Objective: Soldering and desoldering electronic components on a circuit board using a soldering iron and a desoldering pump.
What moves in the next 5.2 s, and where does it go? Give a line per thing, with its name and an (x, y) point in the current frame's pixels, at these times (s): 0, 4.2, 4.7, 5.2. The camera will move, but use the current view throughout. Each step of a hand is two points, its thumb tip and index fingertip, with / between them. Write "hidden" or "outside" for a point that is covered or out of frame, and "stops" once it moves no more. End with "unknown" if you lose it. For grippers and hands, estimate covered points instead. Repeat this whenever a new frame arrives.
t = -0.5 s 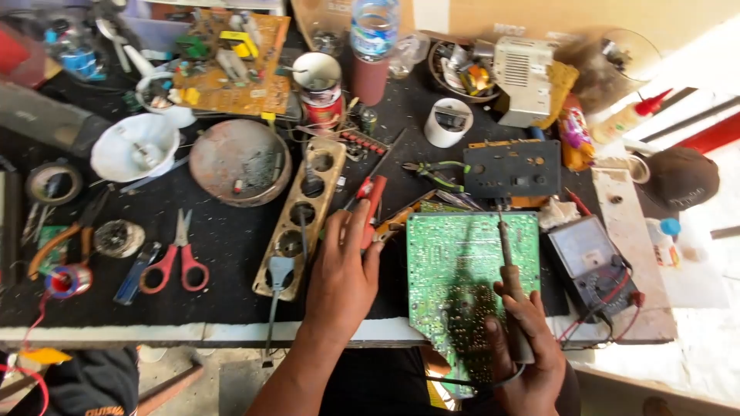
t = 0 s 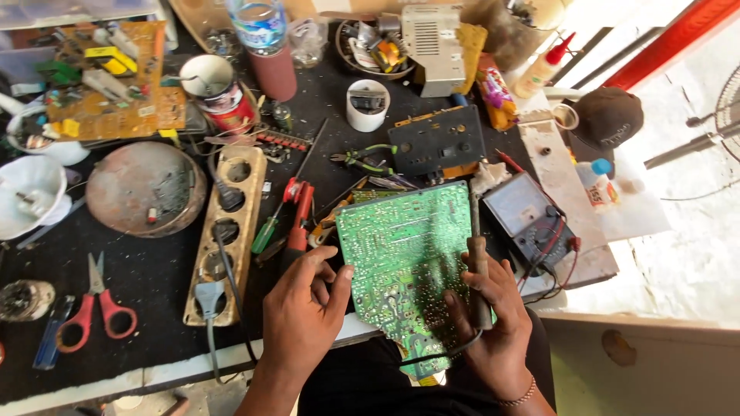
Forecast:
green circuit board: (410, 272) hidden hidden (423, 256)
left hand: (349, 275)/(336, 254) (118, 57)/(75, 50) (140, 68)/(66, 34) (194, 4)/outside

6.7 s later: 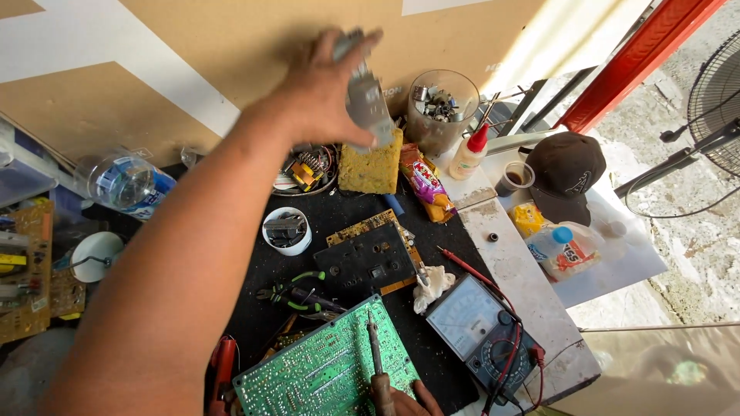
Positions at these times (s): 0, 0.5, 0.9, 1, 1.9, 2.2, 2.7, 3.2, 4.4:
soldering iron with brown handle: (379, 381) (375, 379) (372, 380) (373, 378) (375, 372) (384, 390) (389, 408) outside (381, 412)
green circuit board: (330, 376) (328, 371) (340, 370) (340, 368) (331, 369) (327, 406) outside outside outside
red and black soldering tool: (221, 381) (221, 381) (221, 381) (221, 381) (221, 381) (221, 381) (221, 381) (226, 380) outside
white vented metal casing: (365, 95) (360, 166) (322, 131) (316, 128) (314, 117) (336, 134) stops
dirty yellow sponge: (370, 165) (370, 165) (390, 161) (388, 153) (382, 140) stops
left hand: (372, 150)/(378, 32) (352, 206)/(389, 129) (382, 189)/(395, 127) (382, 178)/(390, 122) (391, 178)/(390, 105) (343, 205)/(331, 132) outside outside/(203, 395) outside
right hand: (387, 367)/(392, 364) (368, 370)/(372, 367) (367, 371)/(373, 369) (367, 371)/(373, 369) outside/(356, 387) outside outside outside outside

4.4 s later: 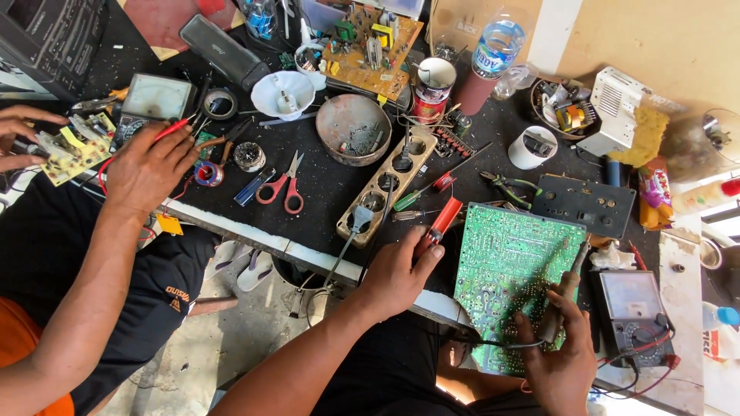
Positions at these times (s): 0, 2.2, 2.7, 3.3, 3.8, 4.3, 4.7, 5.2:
soldering iron with brown handle: (565, 289) (574, 305) (575, 306) (592, 316) (581, 311) (568, 302) (581, 308) (604, 312)
green circuit board: (512, 281) (527, 278) (532, 276) (538, 273) (549, 274) (540, 268) (540, 270) (527, 274)
blue and silver desoldering pump: (613, 171) (613, 171) (613, 171) (613, 171) (615, 184) (658, 172) (732, 110) (451, 215)
right hand: (518, 322)/(553, 296) (523, 337)/(554, 319) (526, 337)/(556, 323) (543, 342)/(567, 335) (542, 332)/(562, 327) (533, 329)/(551, 325) (539, 333)/(562, 327) (537, 324)/(581, 321)

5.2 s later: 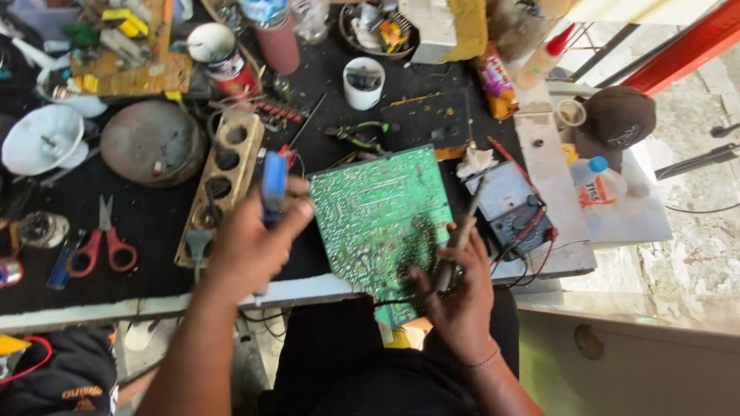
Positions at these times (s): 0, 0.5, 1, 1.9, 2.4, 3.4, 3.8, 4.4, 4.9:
soldering iron with brown handle: (461, 235) (445, 240) (431, 255) (390, 302) (438, 275) (426, 279) (412, 261) (396, 254) (401, 254)
green circuit board: (384, 228) (376, 235) (372, 242) (370, 240) (370, 240) (370, 240) (370, 240) (372, 235) (369, 232)
blue and silver desoldering pump: (272, 208) (301, 245) (286, 268) (266, 276) (272, 264) (262, 248) (245, 216) (275, 159) (274, 162)
left hand: (300, 196)/(307, 184) (314, 250)/(310, 237) (299, 259)/(297, 231) (274, 262)/(285, 228) (264, 233)/(283, 205) (256, 219)/(267, 203) (239, 199)/(236, 176) (259, 139)/(257, 109) (261, 152)/(280, 136)
right hand: (411, 272)/(442, 253) (391, 278)/(430, 255) (377, 307)/(408, 287) (353, 387)/(377, 350) (456, 330)/(468, 282) (448, 320)/(449, 285) (421, 294)/(430, 261) (408, 282)/(415, 251) (415, 284)/(423, 255)

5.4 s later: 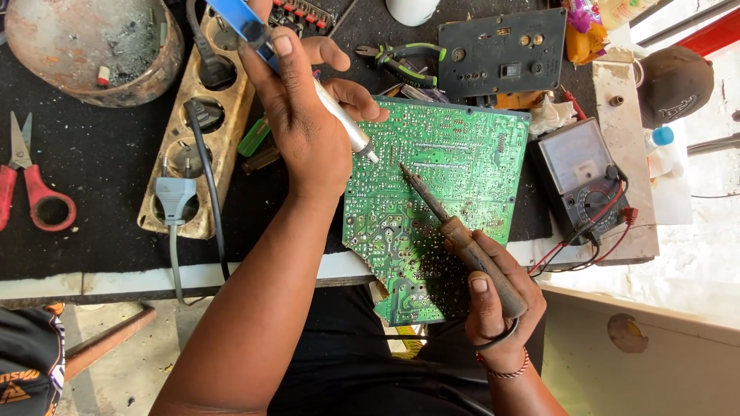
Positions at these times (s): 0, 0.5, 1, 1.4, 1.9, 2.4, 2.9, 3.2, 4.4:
left hand: (289, 58)/(325, 48) (290, 61)/(292, 23) (287, 57)/(306, 44) (285, 62)/(306, 41) (287, 57)/(301, 37) (294, 59)/(324, 48) (289, 46)/(301, 33) (289, 49)/(295, 26) (292, 47)/(303, 34)
right hand: (480, 280)/(484, 238) (468, 278)/(478, 239) (468, 280)/(476, 240) (474, 278)/(484, 240) (464, 275)/(478, 239) (465, 273)/(477, 236) (481, 271)/(496, 238) stops

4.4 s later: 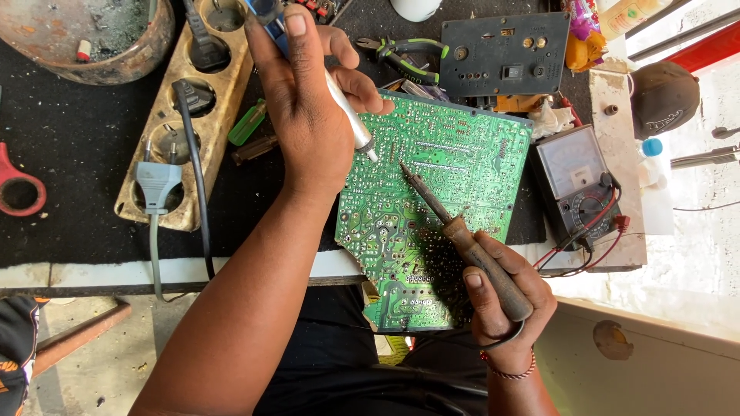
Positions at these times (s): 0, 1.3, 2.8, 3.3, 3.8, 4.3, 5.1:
green circuit board: (429, 210) (430, 209) (429, 210) (428, 211) (427, 210) (430, 213) (443, 215)
blue and silver desoldering pump: (312, 74) (312, 73) (312, 74) (310, 74) (307, 62) (323, 59) (364, 125)
left hand: (298, 28)/(308, 16) (297, 26)/(309, 19) (300, 30)/(310, 21) (298, 28)/(308, 17) (297, 26)/outside (332, 30)/outside (401, 126)/(384, 81)

